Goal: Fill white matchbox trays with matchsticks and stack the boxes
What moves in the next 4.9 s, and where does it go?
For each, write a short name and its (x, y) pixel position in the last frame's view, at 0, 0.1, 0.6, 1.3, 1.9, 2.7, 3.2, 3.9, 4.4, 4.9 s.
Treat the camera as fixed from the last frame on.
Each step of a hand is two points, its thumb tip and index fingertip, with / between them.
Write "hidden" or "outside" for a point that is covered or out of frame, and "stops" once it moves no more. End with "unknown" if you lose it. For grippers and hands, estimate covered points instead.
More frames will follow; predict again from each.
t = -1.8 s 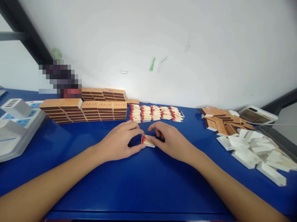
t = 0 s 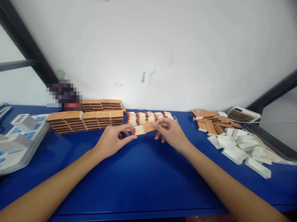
white matchbox tray with matches: (139, 130) (139, 130) (139, 130) (139, 129) (137, 141) hidden hidden hidden hidden hidden
orange matchbox sleeve: (150, 127) (149, 127) (150, 129) (151, 126) (143, 137) (142, 137) (96, 106) (88, 112) stops
left hand: (137, 137)/(134, 126) (136, 137)/(134, 127) (137, 137)/(134, 127) (136, 136)/(134, 125) (141, 151)/(138, 134) (138, 144)/(139, 134) (97, 115)/(94, 104) (89, 117)/(86, 107) (94, 114)/(86, 102) (139, 146)/(136, 146)
right hand: (150, 124)/(155, 126) (150, 123)/(155, 122) (150, 124)/(147, 124) (151, 123)/(149, 124) (148, 131)/(139, 132) (147, 131)/(138, 131) (149, 131)/(143, 129) (148, 131)/(156, 143) (148, 132)/(156, 144) (150, 118)/(154, 127)

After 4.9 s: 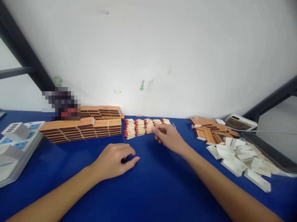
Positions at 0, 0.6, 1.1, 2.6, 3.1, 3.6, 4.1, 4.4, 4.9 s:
white matchbox tray: (213, 152) (214, 151) (214, 151) (138, 158) (138, 159) (138, 154) stops
red-tipped matchstick: hidden hidden hidden hidden hidden (143, 143) (142, 157) hidden hidden
left hand: (138, 157)/(135, 157) (132, 150)/(132, 148) (135, 153)/(136, 150) (134, 167)/(135, 155) (133, 163)/(132, 155) (133, 160)/(131, 153) stops
right hand: (149, 127)/(153, 136) (161, 111)/(161, 113) (208, 145)/(218, 150) (145, 137)/(144, 137) (144, 136)/(146, 138) (146, 143)/(148, 145) (142, 153)/(143, 156) (143, 141)/(145, 141) (145, 142)/(149, 143)

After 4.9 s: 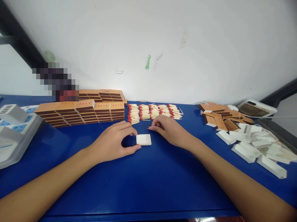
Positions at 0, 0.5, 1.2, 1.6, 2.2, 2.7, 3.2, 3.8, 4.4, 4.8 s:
red-tipped matchstick: (150, 128) (143, 145) hidden hidden hidden hidden hidden hidden hidden hidden
red-tipped matchstick: hidden hidden (145, 134) (143, 144) hidden hidden hidden hidden hidden hidden
red-tipped matchstick: hidden hidden hidden hidden hidden (153, 124) (144, 137) (143, 139) hidden hidden
right hand: (150, 128)/(154, 129) (143, 141)/(145, 144) (149, 134)/(151, 136) (149, 140)/(148, 143) (156, 121)/(154, 122) (155, 123)/(157, 126) (147, 136)/(146, 139) (144, 140)/(144, 141) (157, 120)/(155, 119) (157, 121)/(159, 123)

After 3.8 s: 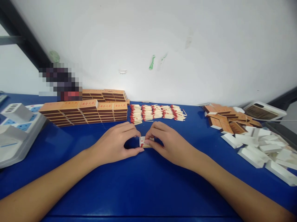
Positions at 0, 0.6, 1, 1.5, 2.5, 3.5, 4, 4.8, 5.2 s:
white matchbox tray: (146, 142) (148, 144) (146, 143) (145, 142) (147, 145) (146, 144) (145, 142) (150, 156) (145, 141)
red-tipped matchstick: hidden hidden (160, 124) (145, 144) hidden hidden hidden hidden hidden
left hand: (142, 148)/(140, 140) (143, 150)/(141, 142) (142, 148)/(140, 140) (142, 148)/(139, 140) (143, 150)/(141, 142) (141, 148)/(138, 142) (140, 147)/(137, 140) (143, 161)/(142, 153) (141, 146)/(137, 140)
right hand: (147, 141)/(147, 142) (160, 120)/(158, 119) (160, 122)/(162, 124) (149, 141)/(149, 143) (152, 126)/(151, 126) (145, 127)/(140, 126) (150, 127)/(153, 129) (141, 133)/(142, 133) (148, 135)/(149, 137)

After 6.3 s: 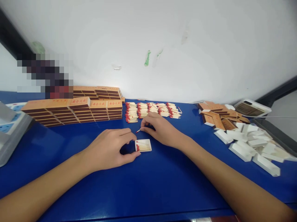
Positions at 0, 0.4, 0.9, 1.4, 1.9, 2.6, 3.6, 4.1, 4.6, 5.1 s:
white matchbox tray: (143, 146) (139, 135) (145, 145) (141, 138) (141, 138) (142, 139) (140, 136) (141, 137) (143, 142) (141, 139)
red-tipped matchstick: hidden hidden hidden (153, 119) (141, 135) hidden hidden hidden hidden hidden
red-tipped matchstick: hidden hidden hidden hidden hidden hidden (147, 122) (145, 128) (147, 128) (142, 137)
left hand: (137, 150)/(135, 143) (135, 140)/(130, 136) (139, 150)/(137, 142) (136, 144)/(134, 137) (135, 144)/(133, 137) (136, 145)/(134, 138) (135, 142)/(133, 136) (136, 142)/(133, 136) (138, 146)/(136, 138) (136, 144)/(134, 137)
right hand: (142, 128)/(143, 129) (144, 131)/(145, 133) (150, 118)/(151, 118) (156, 118)/(158, 121) (144, 133)/(144, 136) (150, 131)/(153, 134) (151, 122)/(152, 124) (149, 129)/(151, 131) (151, 127)/(154, 129) (147, 130)/(149, 132)

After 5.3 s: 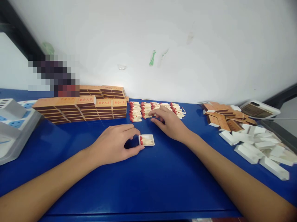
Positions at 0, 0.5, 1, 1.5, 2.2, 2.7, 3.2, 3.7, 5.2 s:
white matchbox tray: (147, 141) (144, 135) (145, 136) (143, 135) (145, 136) (144, 135) (145, 137) (144, 135) (143, 135)
left hand: (141, 145)/(139, 137) (139, 141)/(137, 134) (139, 141)/(137, 135) (139, 140)/(136, 133) (139, 141)/(137, 134) (139, 140)/(136, 133) (140, 142)/(137, 135) (139, 140)/(137, 134) (139, 139)/(136, 133)
right hand: (153, 119)/(150, 118) (152, 122)/(154, 124) (153, 122)/(154, 122) (153, 125)/(154, 124) (152, 122)/(152, 122) (153, 121)/(155, 124) (152, 118)/(152, 117) (154, 117)/(155, 119) (147, 130)/(149, 133)

